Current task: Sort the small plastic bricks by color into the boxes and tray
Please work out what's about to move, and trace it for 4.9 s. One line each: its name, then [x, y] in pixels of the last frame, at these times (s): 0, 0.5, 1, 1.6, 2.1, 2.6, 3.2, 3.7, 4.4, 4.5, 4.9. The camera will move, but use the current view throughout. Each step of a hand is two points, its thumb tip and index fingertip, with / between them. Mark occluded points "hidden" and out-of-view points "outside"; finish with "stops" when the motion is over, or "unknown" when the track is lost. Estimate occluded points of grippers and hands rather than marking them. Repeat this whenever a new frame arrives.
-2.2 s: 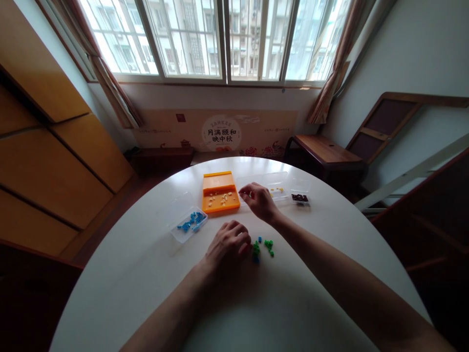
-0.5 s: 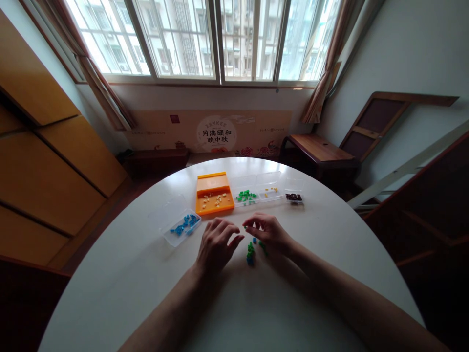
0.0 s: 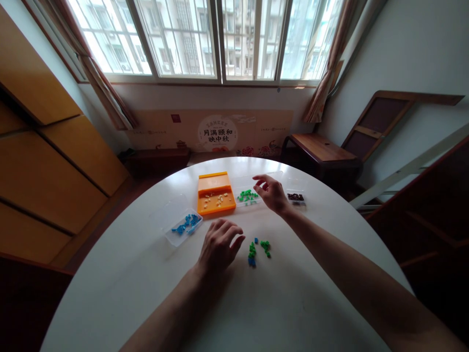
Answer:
small blue brick: [251, 261] [251, 261] [251, 261] [251, 261] [251, 261] [251, 261] [250, 263] [245, 265] [248, 248] [247, 247] [241, 248]
left hand: [243, 236]/[241, 237] [248, 247]/[260, 244] [248, 245]/[255, 243] [242, 233]/[241, 235] [188, 211]/[185, 213] [231, 242]/[233, 243] [234, 250]/[238, 251] [233, 250]/[236, 251] [237, 252]/[239, 254] [240, 253]/[242, 252] [236, 248]/[237, 249]
right hand: [255, 187]/[252, 181] [264, 220]/[259, 218] [262, 229]/[256, 228] [260, 232]/[254, 233] [260, 234]/[255, 235] [262, 245]/[259, 245] [259, 263]/[254, 263] [254, 262]/[248, 259] [249, 249]/[249, 251] [249, 247]/[248, 250] [247, 252]/[245, 253]

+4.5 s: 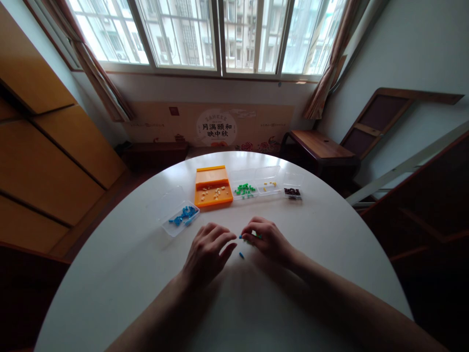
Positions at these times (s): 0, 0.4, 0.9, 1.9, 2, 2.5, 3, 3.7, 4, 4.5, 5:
narrow blue brick: [242, 255] [242, 255] [241, 256] [239, 245] [239, 244] hidden hidden hidden hidden hidden hidden
small green brick: hidden hidden hidden hidden hidden hidden [263, 231] [257, 227] [254, 220] [254, 186] hidden
left hand: [234, 242]/[235, 241] [229, 236]/[230, 237] [174, 206]/[171, 206] [234, 247]/[239, 248] [233, 246]/[237, 247] [182, 209]/[180, 209] [206, 221]/[206, 221] [226, 238]/[228, 237] [230, 246]/[233, 247] stops
right hand: [243, 236]/[242, 239] [241, 240]/[239, 242] [247, 256]/[240, 257] [239, 245]/[239, 248] [240, 242]/[238, 247] [257, 222]/[253, 225] [265, 234]/[258, 232] [256, 227]/[253, 229] [254, 217]/[251, 216] [255, 185]/[253, 182] [263, 232]/[259, 233]

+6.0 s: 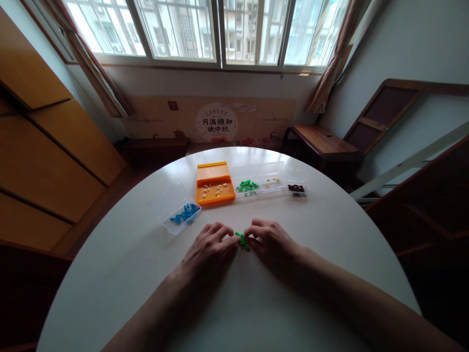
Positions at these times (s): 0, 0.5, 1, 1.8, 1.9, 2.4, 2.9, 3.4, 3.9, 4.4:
tiny blue brick: hidden hidden hidden [238, 240] [238, 240] [236, 240] [182, 210] hidden hidden hidden
left hand: [234, 245]/[241, 242] [235, 247]/[243, 244] [237, 245]/[244, 243] [234, 242]/[236, 244] [234, 242]/[236, 244] [232, 243]/[239, 243] [188, 209]/[185, 209] [210, 221]/[212, 216] [231, 238]/[234, 238] [232, 237]/[236, 240]
right hand: [250, 240]/[246, 243] [247, 238]/[247, 243] [246, 236]/[248, 240] [242, 241]/[238, 244] [242, 242]/[238, 244] [241, 240]/[238, 245] [252, 228]/[248, 225] [257, 226]/[251, 222] [249, 235]/[244, 237] [241, 238]/[237, 240]

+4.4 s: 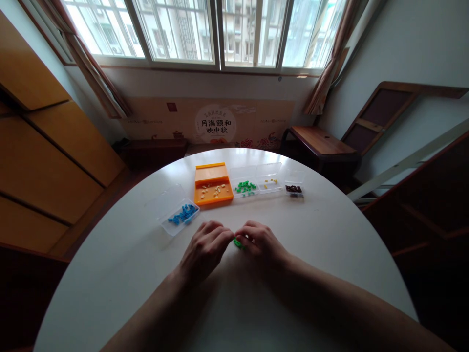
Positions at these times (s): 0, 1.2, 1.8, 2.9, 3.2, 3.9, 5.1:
tiny yellow brick: hidden hidden hidden hidden [233, 234] [254, 182] hidden
left hand: [230, 238]/[234, 240] [227, 240]/[236, 231] [227, 238]/[231, 237] [229, 236]/[229, 240] [231, 234]/[229, 238] [229, 245]/[229, 242] [231, 240]/[231, 244]
right hand: [238, 238]/[234, 241] [250, 212]/[245, 210] [244, 233]/[238, 234] [240, 236]/[235, 235] [235, 236]/[236, 238] [255, 182]/[253, 180] [241, 233]/[237, 234]

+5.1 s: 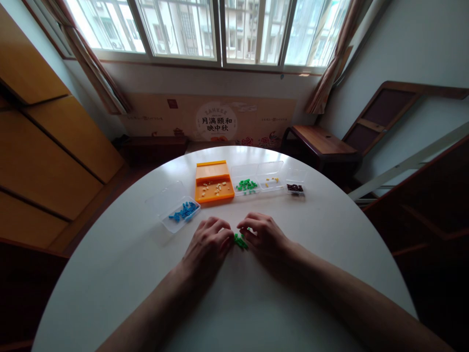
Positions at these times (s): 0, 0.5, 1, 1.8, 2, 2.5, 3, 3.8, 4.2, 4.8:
tiny plastic brick: hidden [234, 234] [244, 198] hidden hidden hidden hidden hidden hidden hidden
tiny yellow brick: hidden hidden hidden hidden hidden [232, 231] [240, 206] hidden hidden hidden
tiny yellow brick: hidden hidden hidden hidden hidden hidden hidden hidden [233, 230] [241, 182]
right hand: [243, 231]/[238, 232] [238, 237]/[238, 238] [247, 199]/[245, 202] [247, 216]/[242, 217] [240, 228]/[236, 228] [236, 232]/[237, 235] [243, 206]/[243, 208] [249, 211]/[246, 209] [235, 234]/[229, 234] [243, 189]/[239, 186]

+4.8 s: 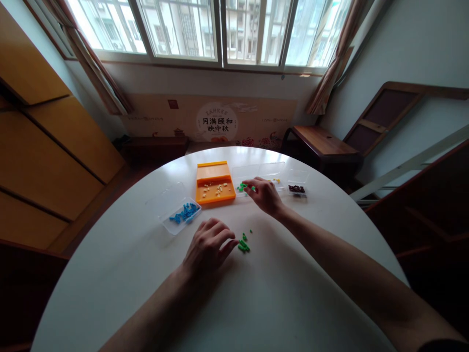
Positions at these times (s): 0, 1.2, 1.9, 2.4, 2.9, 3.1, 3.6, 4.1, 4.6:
small green brick: hidden [241, 238] [239, 224] [246, 191] hidden hidden hidden hidden hidden
tiny green brick: hidden hidden hidden hidden [231, 232] [233, 235] [244, 185] hidden hidden
small green brick: hidden hidden [241, 248] [241, 248] [241, 248] [241, 248] [241, 248] [242, 248] [244, 226]
left hand: [238, 240]/[234, 241] [236, 238]/[234, 242] [229, 236]/[231, 241] [229, 235]/[230, 242] [230, 234]/[229, 239] [232, 236]/[229, 243] [235, 239]/[227, 244] [239, 248]/[245, 244] [235, 240]/[237, 248]
right hand: [246, 190]/[242, 187] [245, 239]/[240, 240] [243, 223]/[241, 224] [248, 194]/[244, 192] [236, 232]/[228, 235] [234, 235]/[231, 240] [244, 188]/[243, 190] [253, 203]/[251, 203] [244, 233]/[242, 235]

